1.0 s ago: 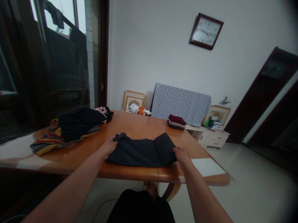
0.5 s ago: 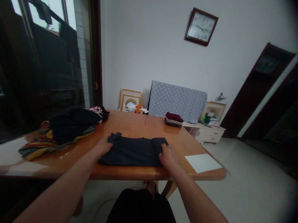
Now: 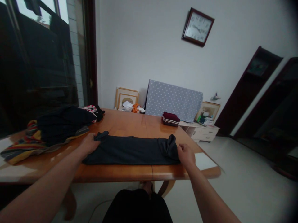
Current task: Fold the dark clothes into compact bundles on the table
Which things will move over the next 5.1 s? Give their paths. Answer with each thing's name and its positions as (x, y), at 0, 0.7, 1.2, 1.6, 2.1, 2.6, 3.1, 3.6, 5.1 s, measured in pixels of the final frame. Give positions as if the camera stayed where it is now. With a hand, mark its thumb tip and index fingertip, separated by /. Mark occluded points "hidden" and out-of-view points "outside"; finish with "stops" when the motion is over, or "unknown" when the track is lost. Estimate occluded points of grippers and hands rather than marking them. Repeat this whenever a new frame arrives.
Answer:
dark T-shirt with white chest logo: (133, 151) (135, 152) (134, 153) (139, 154) (140, 157) (145, 140) (144, 142) (143, 139) (146, 154)
left hand: (101, 142)/(99, 138) (100, 141)/(97, 138) (100, 139)/(95, 135) (103, 136)/(105, 128) (105, 138)/(107, 137) (116, 125)/(116, 125) unknown

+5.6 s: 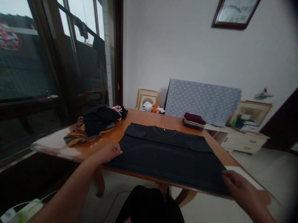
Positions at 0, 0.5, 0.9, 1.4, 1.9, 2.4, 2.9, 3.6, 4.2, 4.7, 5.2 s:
left hand: (122, 151)/(118, 154) (123, 148)/(117, 152) (130, 142)/(126, 144) (140, 133)/(139, 134) (141, 132)/(139, 133) (142, 132)/(139, 134) (144, 133)/(139, 134) stops

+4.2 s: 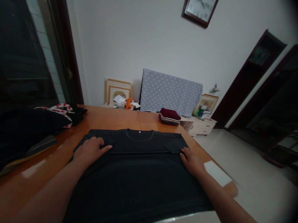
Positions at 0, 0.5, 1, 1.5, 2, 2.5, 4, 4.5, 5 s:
dark T-shirt with white chest logo: (139, 169) (139, 169) (139, 169) (139, 169) (139, 169) (140, 171) outside (130, 203) (132, 201)
left hand: (111, 146)/(103, 147) (111, 145)/(103, 146) (111, 146)/(102, 147) (110, 147)/(102, 147) (110, 146)/(102, 147) (109, 146)/(103, 147) outside outside/(79, 197) unknown
right hand: (182, 155)/(182, 150) (182, 155)/(182, 150) (182, 155)/(182, 150) (182, 156)/(182, 151) (182, 156)/(182, 151) (182, 155)/(183, 150) outside (187, 206)/(185, 190) (232, 177)/(235, 180)

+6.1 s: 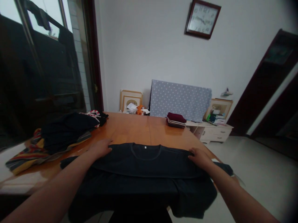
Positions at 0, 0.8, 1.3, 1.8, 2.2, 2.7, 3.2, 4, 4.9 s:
dark T-shirt with white chest logo: (144, 178) (147, 159) (147, 153) (147, 150) stops
left hand: (110, 149)/(112, 141) (115, 122)/(115, 123) (123, 118)/(122, 119) (125, 122)/(122, 118) (127, 124)/(125, 120) (135, 128)/(136, 127) (139, 128)/(137, 125) (143, 125)/(138, 122) (138, 127)/(136, 124)
right hand: (191, 157)/(189, 152) (184, 131)/(186, 131) unknown

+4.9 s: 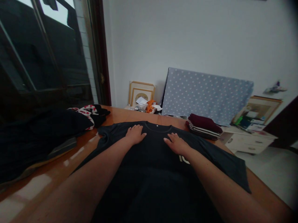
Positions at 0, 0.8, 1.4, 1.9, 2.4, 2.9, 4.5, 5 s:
dark T-shirt with white chest logo: (154, 170) (144, 174) (134, 177) (137, 178) (137, 178) (137, 178) (152, 177) (152, 177)
right hand: (164, 139)/(168, 135) (149, 154)/(155, 144) unknown

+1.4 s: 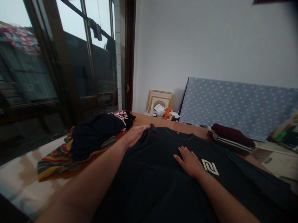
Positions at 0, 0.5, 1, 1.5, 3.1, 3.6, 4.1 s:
dark T-shirt with white chest logo: (163, 175) (164, 177) (164, 176) (164, 177) (178, 178) (178, 178) hidden
left hand: (145, 127)/(149, 127) (152, 153)/(148, 150) (147, 136)/(148, 138) (151, 147)/(149, 149) unknown

